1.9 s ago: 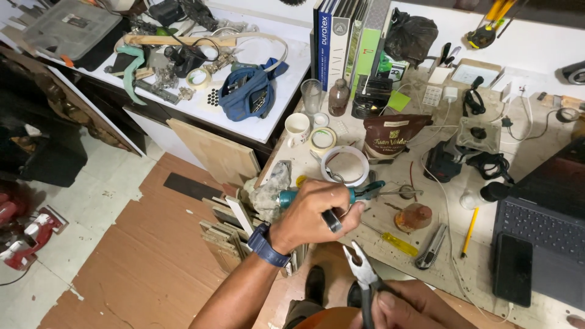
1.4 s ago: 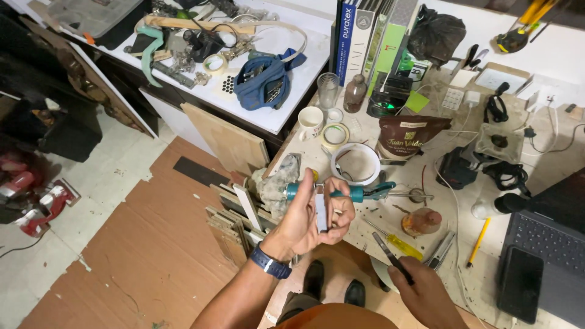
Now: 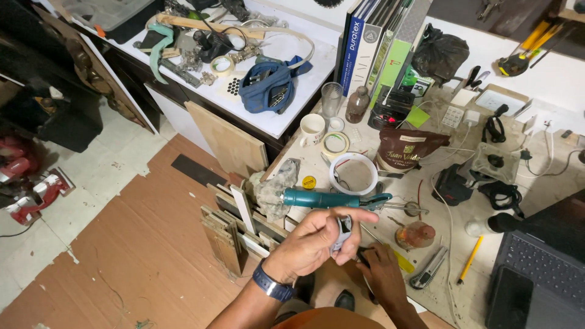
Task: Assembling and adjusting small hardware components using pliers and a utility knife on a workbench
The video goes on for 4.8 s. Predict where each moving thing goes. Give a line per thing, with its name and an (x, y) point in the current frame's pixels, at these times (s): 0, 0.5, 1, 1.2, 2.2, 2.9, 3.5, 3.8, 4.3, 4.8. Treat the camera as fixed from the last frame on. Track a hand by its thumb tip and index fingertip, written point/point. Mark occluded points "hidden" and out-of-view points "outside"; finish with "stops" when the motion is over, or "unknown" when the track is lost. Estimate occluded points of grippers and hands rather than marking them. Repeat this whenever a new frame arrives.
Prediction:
black-handled pliers: (364, 262) hidden hidden hidden (358, 252) (398, 252) (374, 229) (372, 227) stops
small grey metal lever: (341, 234) (329, 226) (327, 209) (318, 202) (308, 193) (330, 203) (334, 201) (331, 198) (334, 201) (335, 202)
left hand: (335, 226)/(376, 221) (320, 207)/(357, 200) (309, 197)/(343, 188) (300, 188)/(333, 180) (303, 188)/(324, 182) (323, 195)/(347, 194) (333, 207)/(338, 200) (333, 207)/(336, 197) (335, 209)/(337, 206) (336, 210)/(336, 202)
right hand: (358, 265)/(366, 255) (335, 264)/(334, 255) (326, 237)/(333, 228) (320, 228)/(328, 221) (363, 263)/(373, 251) (412, 275)/(384, 268) (380, 249)/(386, 242) (376, 248)/(387, 238) (371, 246)/(388, 236) (369, 242)/(389, 236)

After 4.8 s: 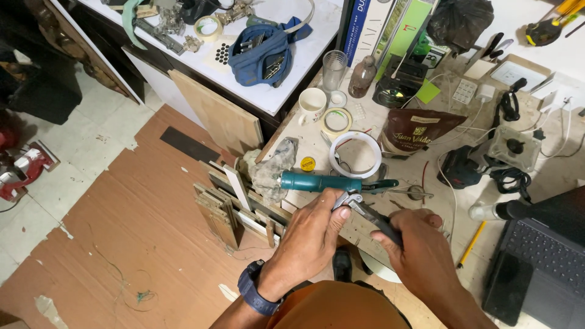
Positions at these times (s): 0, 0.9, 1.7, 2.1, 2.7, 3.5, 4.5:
black-handled pliers: (377, 219) (376, 222) (373, 250) (378, 243) (374, 244) (417, 227) (391, 270)
small grey metal lever: (345, 200) (350, 202) (317, 200) (321, 204) (324, 202) (345, 216) (362, 224)
left hand: (347, 211)/(345, 199) (349, 209)/(353, 195) (312, 187)/(337, 197) (317, 187)/(340, 195) (315, 190)/(338, 190) (334, 216)/(359, 210) (356, 225)/(375, 212)
right hand: (376, 237)/(397, 229) (377, 232)/(383, 230) (370, 262)/(360, 274) (374, 252)/(362, 274) (373, 252)/(375, 272) (377, 234)/(387, 232) (401, 285)/(396, 316)

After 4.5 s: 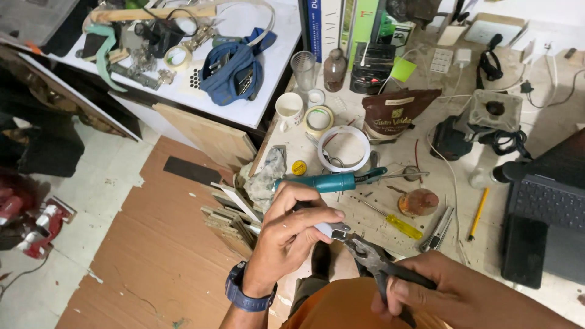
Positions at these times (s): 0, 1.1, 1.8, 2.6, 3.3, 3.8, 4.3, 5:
black-handled pliers: (378, 264) (379, 255) (384, 254) (384, 257) (384, 259) (377, 262) (376, 264) (346, 269)
small grey metal lever: (328, 229) (330, 219) (337, 224) (324, 221) (336, 226) (337, 233) (313, 221) (308, 233)
left hand: (320, 232)/(341, 214) (329, 218)/(334, 204) (334, 221)/(339, 208) (324, 226)/(330, 210) (339, 227)/(339, 213) (333, 224)/(327, 225) (308, 225)/(322, 212) (296, 234)/(322, 229)
right hand: (388, 278)/(390, 309) (389, 264)/(403, 295) (391, 264)/(403, 301) (397, 271)/(404, 299) (391, 268)/(400, 297) (375, 276)/(403, 298) (382, 278)/(385, 313) (354, 281)/(365, 315)

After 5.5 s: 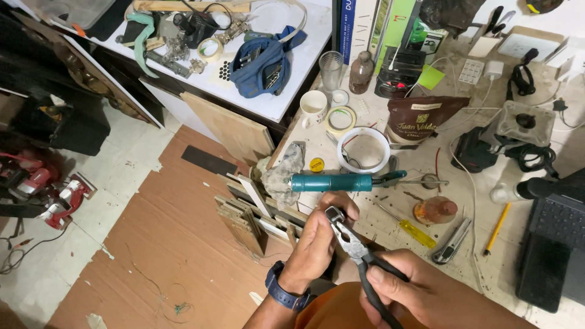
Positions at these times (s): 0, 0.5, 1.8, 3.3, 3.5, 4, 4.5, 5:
black-handled pliers: (363, 259) (362, 255) (369, 234) (387, 237) (383, 232) stops
small grey metal lever: (334, 215) (332, 215) (331, 184) (343, 219) (349, 243) (380, 241) (394, 221) (394, 204)
teal cylindrical hand pump: (345, 183) (345, 183) (345, 183) (345, 183) (345, 183) (345, 183) (345, 183) (359, 147)
left hand: (319, 218)/(358, 217) (315, 218)/(351, 223) (317, 178)/(348, 179) (337, 209)/(341, 190) (343, 228)/(347, 221) (375, 218)/(376, 207) (387, 208)/(393, 213) (384, 174)/(391, 166)
right hand: (364, 264)/(370, 312) (358, 264)/(376, 307) (368, 244)/(377, 274) (396, 255)/(396, 237) (391, 250)/(396, 236) (391, 267)/(388, 244) (401, 238)/(394, 220) (389, 215)/(394, 201)

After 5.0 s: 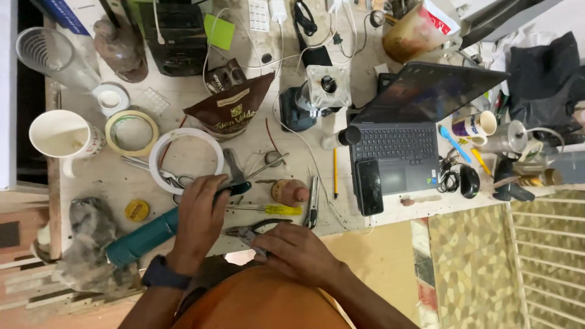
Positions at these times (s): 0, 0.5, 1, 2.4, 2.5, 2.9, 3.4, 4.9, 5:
small grey metal lever: (255, 242) (256, 244) (249, 250) (249, 244) (249, 244) (259, 228) (197, 205) (208, 200) (210, 199)
teal cylindrical hand pump: (174, 222) (186, 212) (184, 208) stops
left hand: (225, 192)/(228, 177) (224, 186)/(225, 182) (209, 189)/(214, 182) (209, 200)/(216, 191) (210, 198)/(217, 191) (213, 199)/(218, 194) (218, 204)/(203, 179) (218, 203)/(212, 182) (220, 203)/(213, 183)
right hand: (256, 257)/(254, 242) (260, 257)/(255, 240) (257, 260)/(251, 246) (257, 253)/(250, 240) (257, 253)/(250, 240) (268, 236)/(260, 220) (209, 206)/(200, 196) (219, 204)/(207, 197) (220, 202)/(207, 194)

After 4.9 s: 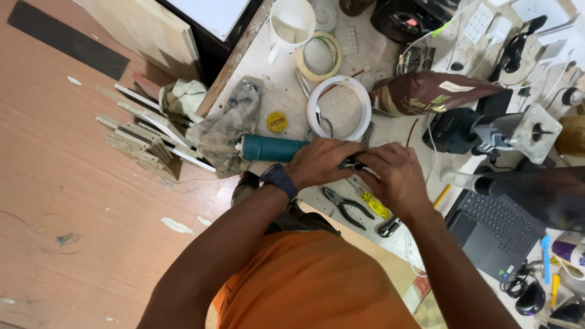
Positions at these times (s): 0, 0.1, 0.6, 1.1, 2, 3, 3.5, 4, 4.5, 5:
left hand: (355, 170)/(365, 150) (355, 170)/(363, 151) (360, 168)/(364, 156) (360, 167)/(366, 156) (360, 167)/(362, 156) (353, 161)/(359, 156) (358, 158)/(358, 156) (363, 176)/(357, 157) (356, 166)/(362, 155) (359, 166)/(365, 154)
right hand: (360, 172)/(358, 160) (360, 171)/(359, 157) (389, 217)/(401, 202) (374, 225)/(380, 214) (364, 225)/(367, 210) (359, 221)/(361, 208) (403, 199)/(405, 189) (352, 167)/(404, 139) (354, 163)/(392, 149) (362, 165)/(385, 151)

